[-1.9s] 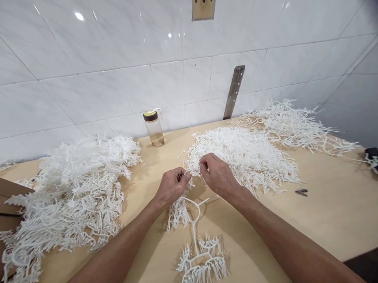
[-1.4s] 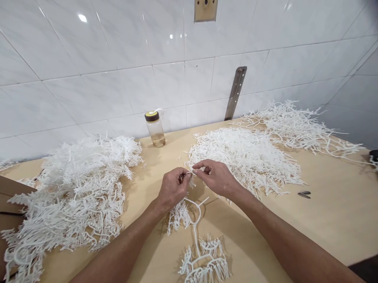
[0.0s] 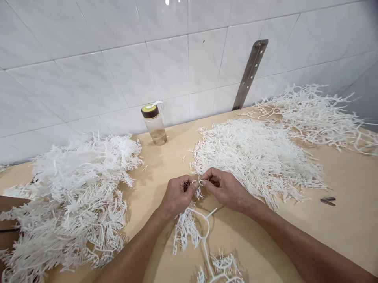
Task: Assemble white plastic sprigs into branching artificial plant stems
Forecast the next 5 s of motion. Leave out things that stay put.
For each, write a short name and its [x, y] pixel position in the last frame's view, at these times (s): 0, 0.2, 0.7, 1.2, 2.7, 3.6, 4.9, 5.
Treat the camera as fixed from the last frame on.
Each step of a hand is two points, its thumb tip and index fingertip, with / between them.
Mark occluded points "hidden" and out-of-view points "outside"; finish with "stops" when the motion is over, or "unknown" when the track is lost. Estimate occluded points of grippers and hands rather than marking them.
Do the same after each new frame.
left hand: [199, 183]/[197, 189] [200, 183]/[198, 190] [197, 182]/[193, 191] [195, 180]/[195, 186] [194, 179]/[194, 184] [194, 181]/[196, 180] [194, 179]/[193, 181] [195, 179]/[194, 182]
right hand: [204, 182]/[202, 183] [206, 183]/[204, 182] [207, 174]/[206, 178] [219, 164]/[214, 160] [214, 166]/[210, 163] [201, 180]/[196, 183] [198, 180]/[196, 182] [196, 184]/[194, 185]

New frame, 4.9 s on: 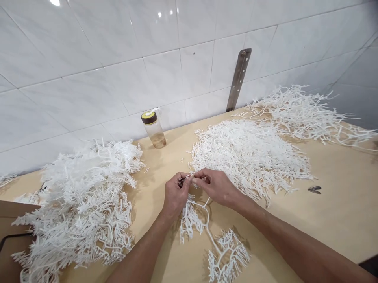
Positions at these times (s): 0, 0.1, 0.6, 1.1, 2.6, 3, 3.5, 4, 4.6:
white branching plastic stem: [206, 226] [206, 228] [205, 231] [207, 227] [206, 226] [206, 224] [208, 225] [198, 218] [202, 215]
left hand: [192, 177]/[192, 180] [193, 177]/[193, 181] [191, 180]/[193, 182] [188, 180]/[188, 182] [189, 178]/[188, 178] [189, 175]/[189, 181] [191, 178]/[192, 178] [182, 170]/[181, 176] [179, 168]/[185, 173]
right hand: [196, 178]/[194, 180] [194, 182]/[193, 184] [198, 183]/[195, 186] [199, 177]/[200, 181] [201, 178]/[199, 181] [216, 160]/[217, 161] [193, 184]/[197, 194] [194, 189]/[194, 195] [217, 157]/[218, 149]

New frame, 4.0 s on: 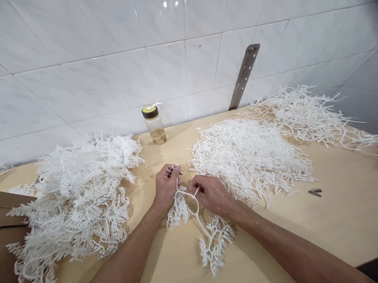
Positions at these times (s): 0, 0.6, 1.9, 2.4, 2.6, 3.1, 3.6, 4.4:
white branching plastic stem: [197, 215] [200, 213] [201, 190] [202, 185] [204, 183] [207, 190] [207, 188] [203, 198]
left hand: [182, 167]/[181, 173] [180, 165]/[185, 170] [173, 164]/[175, 156] [190, 174]/[193, 167] [191, 173]/[198, 168] [209, 202]/[210, 199] [202, 176]/[203, 173] [202, 219]/[200, 196]
right hand: [193, 186]/[193, 192] [219, 155]/[220, 147] [199, 171]/[203, 183] [206, 162]/[209, 172] [209, 159]/[208, 168] [208, 159]/[205, 165] [205, 165]/[203, 172] [196, 176]/[195, 181]

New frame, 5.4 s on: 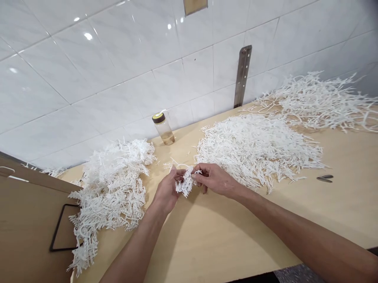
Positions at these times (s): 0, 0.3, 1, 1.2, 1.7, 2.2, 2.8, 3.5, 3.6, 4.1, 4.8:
white branching plastic stem: [185, 178] [181, 178] [182, 174] [182, 174] [185, 175] [182, 175] [180, 177] [182, 177] [182, 176] [180, 178] [177, 174]
left hand: [182, 168]/[186, 173] [183, 178]/[180, 173] [185, 179]/[182, 169] [186, 179]/[183, 172] [189, 184]/[190, 184] [188, 184]/[191, 183] [187, 182]/[187, 184] [189, 183]/[189, 183] [187, 182]/[189, 183] [185, 181]/[185, 186] [183, 176]/[184, 179]
right hand: [191, 177]/[192, 179] [189, 181]/[191, 183] [192, 170]/[194, 171] [192, 170]/[195, 172] [194, 169]/[197, 171] [190, 168]/[196, 171] [190, 169]/[194, 170] [197, 181]/[195, 181] [197, 181]/[196, 181] [195, 178]/[195, 179] [191, 189]/[192, 188]

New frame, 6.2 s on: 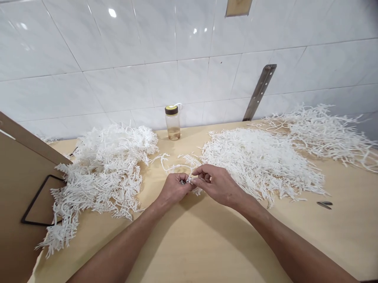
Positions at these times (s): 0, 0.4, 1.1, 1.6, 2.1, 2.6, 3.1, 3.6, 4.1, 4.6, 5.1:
left hand: [198, 184]/[190, 189] [201, 182]/[196, 185] [201, 181]/[193, 186] [199, 177]/[195, 184] [192, 170]/[187, 179] [195, 174]/[188, 183] [198, 178]/[191, 185] [197, 178]/[193, 185] [196, 173]/[187, 184] stops
right hand: [194, 180]/[193, 179] [197, 173]/[197, 178] [197, 173]/[195, 176] [198, 166]/[198, 171] [203, 164]/[201, 170] [197, 171]/[198, 175] stops

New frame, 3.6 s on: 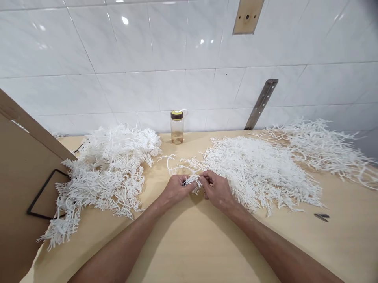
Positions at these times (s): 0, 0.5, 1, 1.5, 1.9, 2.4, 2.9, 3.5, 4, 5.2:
white branching plastic stem: [188, 174] [187, 170] [186, 170] [185, 171] [186, 172] [186, 171] [185, 168] stops
left hand: [199, 182]/[195, 189] [199, 177]/[189, 187] [198, 176]/[189, 186] [197, 177]/[189, 186] [198, 179]/[192, 186] [195, 177]/[187, 186] [195, 175]/[189, 183] [199, 174]/[192, 183] [198, 174]/[189, 182] [195, 174]/[187, 184]
right hand: [200, 177]/[199, 180] [199, 176]/[197, 180] [199, 176]/[197, 179] [198, 177]/[197, 180] [202, 175]/[201, 178] [206, 172]/[204, 174] [207, 169]/[204, 171] [201, 175]/[201, 178] [202, 176]/[200, 177] [198, 178]/[197, 182]

